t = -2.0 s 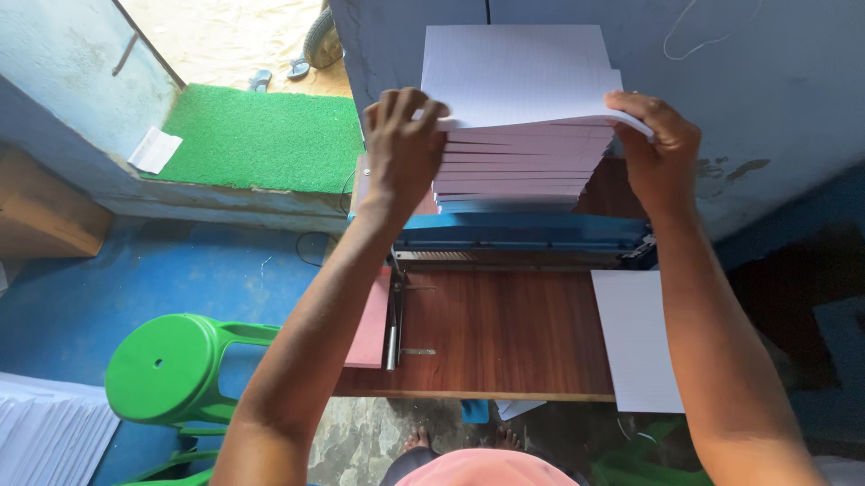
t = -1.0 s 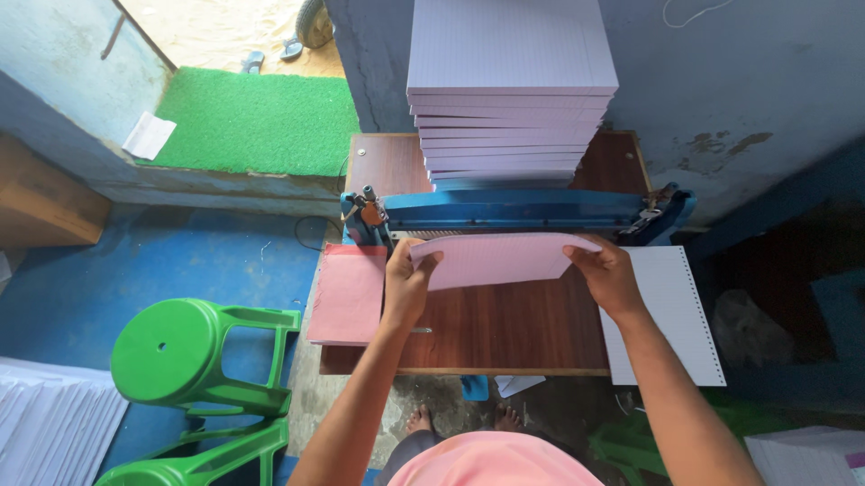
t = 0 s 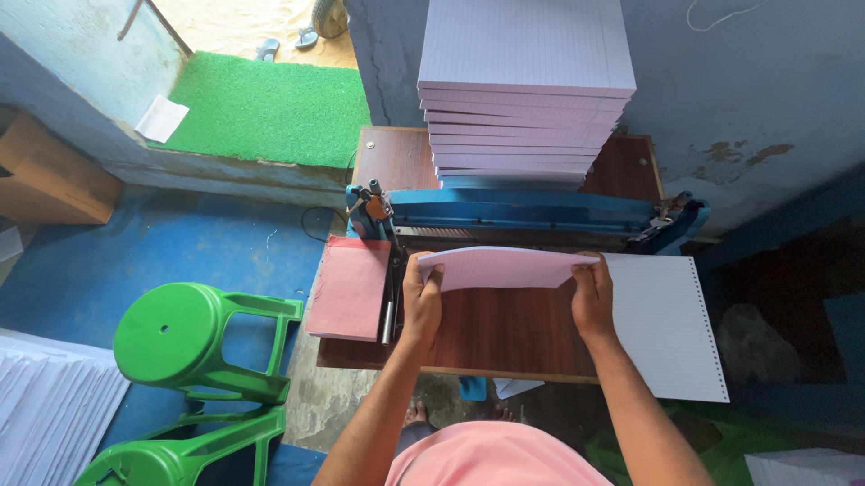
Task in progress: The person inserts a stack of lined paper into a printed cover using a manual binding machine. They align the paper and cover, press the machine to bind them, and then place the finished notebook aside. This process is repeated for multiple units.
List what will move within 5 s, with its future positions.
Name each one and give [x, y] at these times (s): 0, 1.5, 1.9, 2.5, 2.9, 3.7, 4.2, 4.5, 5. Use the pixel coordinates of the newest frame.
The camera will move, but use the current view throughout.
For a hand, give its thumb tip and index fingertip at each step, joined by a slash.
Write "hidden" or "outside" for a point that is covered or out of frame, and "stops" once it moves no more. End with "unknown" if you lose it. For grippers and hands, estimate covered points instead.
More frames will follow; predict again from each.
bundle of white lined paper: [504, 267] [505, 273] [495, 305] [496, 282] [481, 281] stops
left hand: [439, 263]/[440, 257] [418, 281]/[428, 264] [432, 332]/[437, 321] [424, 312]/[427, 279] [450, 337]/[446, 326] [455, 307]/[461, 309] stops
right hand: [576, 258]/[569, 251] [587, 271]/[583, 267] [570, 326]/[567, 320] [554, 298]/[558, 288] [541, 300]/[544, 286] [524, 303]/[536, 284] [518, 321]/[534, 284] [533, 275]/[532, 277] [534, 278]/[532, 278]

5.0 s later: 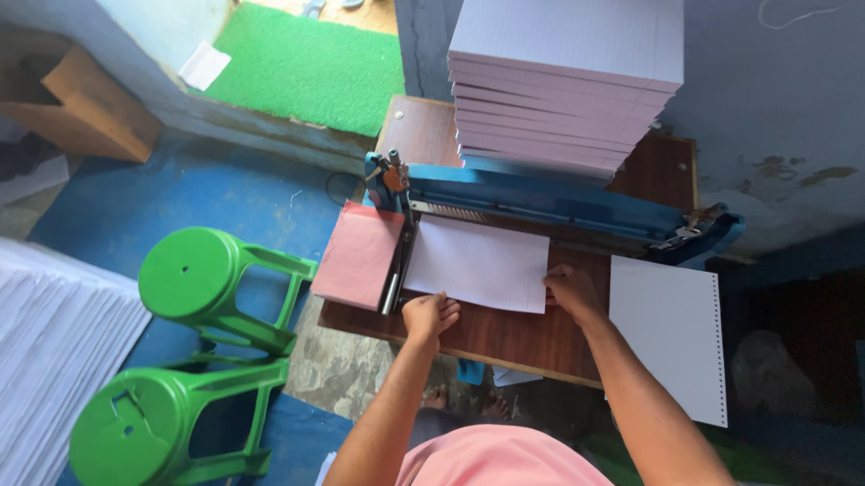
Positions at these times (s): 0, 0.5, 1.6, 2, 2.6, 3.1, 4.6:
bundle of white lined paper: [477, 265] [477, 260] [478, 260] [479, 261] [479, 267] [483, 273] [620, 324]
left hand: [446, 283]/[453, 289] [446, 281]/[453, 286] [446, 281]/[453, 286] [446, 283]/[453, 288] [446, 290]/[451, 296] [469, 331]/[471, 302] [577, 300]/[577, 299]
right hand: [535, 270]/[533, 269] [537, 265]/[536, 264] [539, 263]/[538, 264] [538, 265]/[537, 264] [532, 280]/[533, 279] [539, 290]/[539, 288] [673, 324]/[677, 306]

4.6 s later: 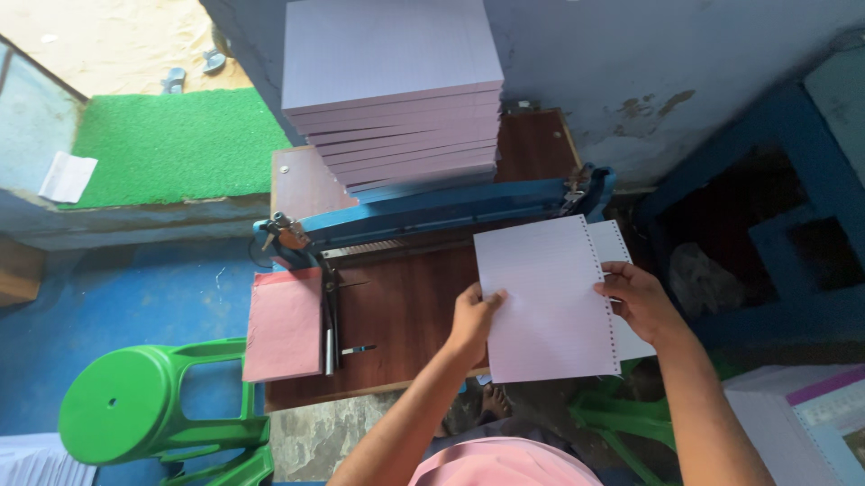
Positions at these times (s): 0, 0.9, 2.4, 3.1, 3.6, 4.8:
bundle of white lined paper: [546, 300] [599, 297] [592, 297] [580, 298] stops
left hand: [504, 290]/[506, 288] [553, 302]/[546, 296] [552, 297]/[545, 294] [430, 181]/[415, 191] [340, 117]/[324, 103] [343, 110]/[347, 90]
right hand: [592, 281]/[591, 263] [629, 274]/[629, 260] [621, 261]/[619, 272] [514, 119]/[530, 112] [448, 94]/[447, 66] [434, 96]/[445, 89]

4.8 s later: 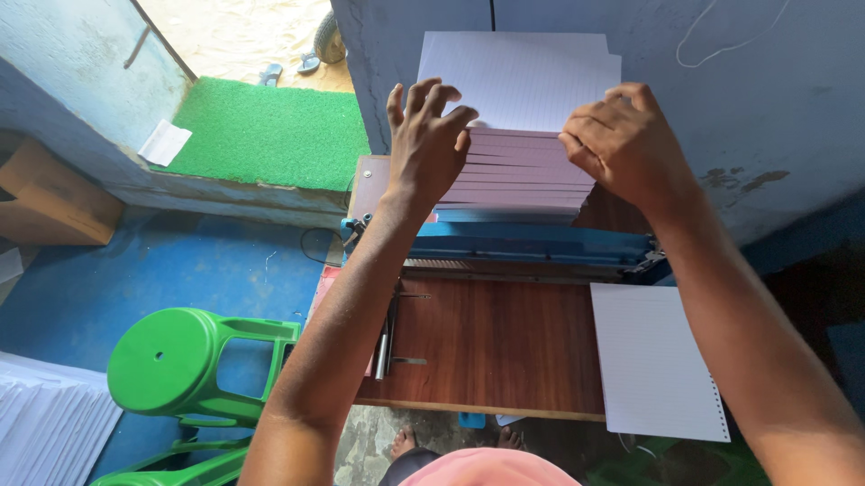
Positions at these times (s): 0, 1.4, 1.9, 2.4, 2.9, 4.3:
bundle of white lined paper: [514, 81] [507, 263] [492, 309] stops
left hand: [462, 133]/[472, 116] [429, 240]/[426, 228] [434, 302]/[433, 295] [422, 303]/[426, 294] [420, 304]/[424, 293] [417, 300]/[418, 292]
right hand: [560, 137]/[571, 132] [608, 253]/[608, 246] [549, 302]/[551, 291] [557, 305]/[556, 295] [563, 306]/[555, 292] [587, 300]/[575, 297]

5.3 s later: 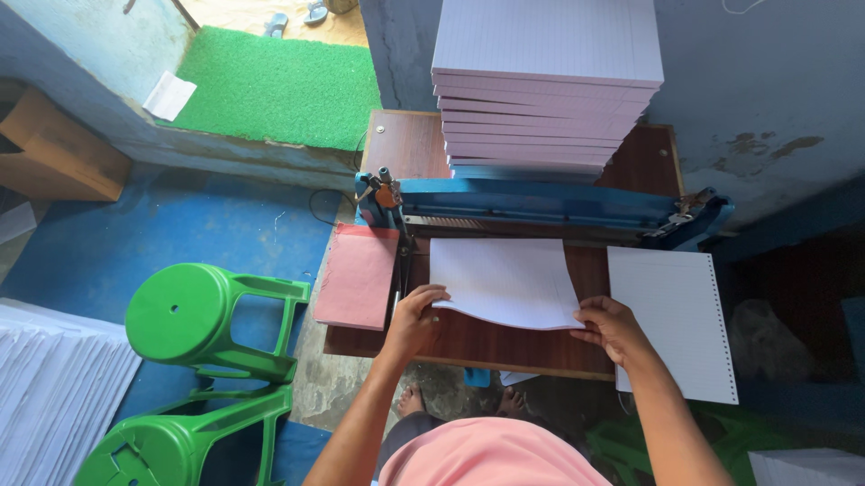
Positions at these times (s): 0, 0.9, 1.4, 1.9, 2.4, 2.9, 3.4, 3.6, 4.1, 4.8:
bundle of white lined paper: [503, 282] [487, 271] stops
left hand: [435, 310]/[449, 294] [450, 317]/[440, 300] [464, 298]/[471, 306] [458, 295]/[465, 301] stops
right hand: [571, 307]/[573, 300] [546, 291]/[546, 286] [538, 289]/[536, 283] [531, 278]/[535, 275] [538, 273]/[535, 275] stops

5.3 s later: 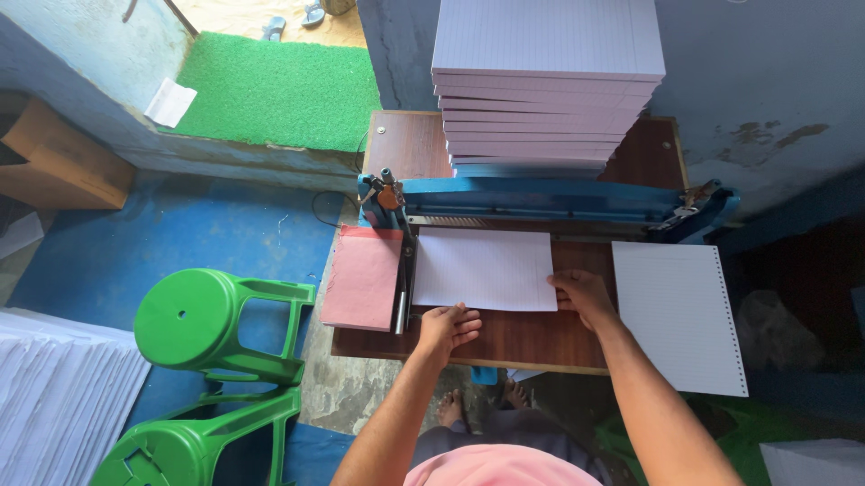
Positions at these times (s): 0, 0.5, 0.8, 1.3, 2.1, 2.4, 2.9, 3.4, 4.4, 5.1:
bundle of white lined paper: [484, 269] [493, 277] [497, 274] [525, 257] [621, 314] [666, 328] [687, 326] [683, 323] [684, 321] [693, 317]
left hand: [466, 294]/[474, 302] [485, 326]/[474, 323] [481, 315]/[486, 295] [490, 270]/[500, 258] [576, 311]/[575, 315] [622, 329]/[614, 335] [643, 332]/[629, 335] [631, 328]/[617, 325] [642, 330]/[626, 320] [572, 174]/[567, 164]
right hand: [540, 266]/[539, 268] [551, 288]/[552, 287] [562, 281]/[562, 280] [565, 274]/[571, 246] [657, 300]/[657, 287] [691, 307]/[692, 295] [707, 307]/[720, 285] [705, 306]/[723, 284] [714, 282]/[725, 302] [667, 109]/[673, 105]

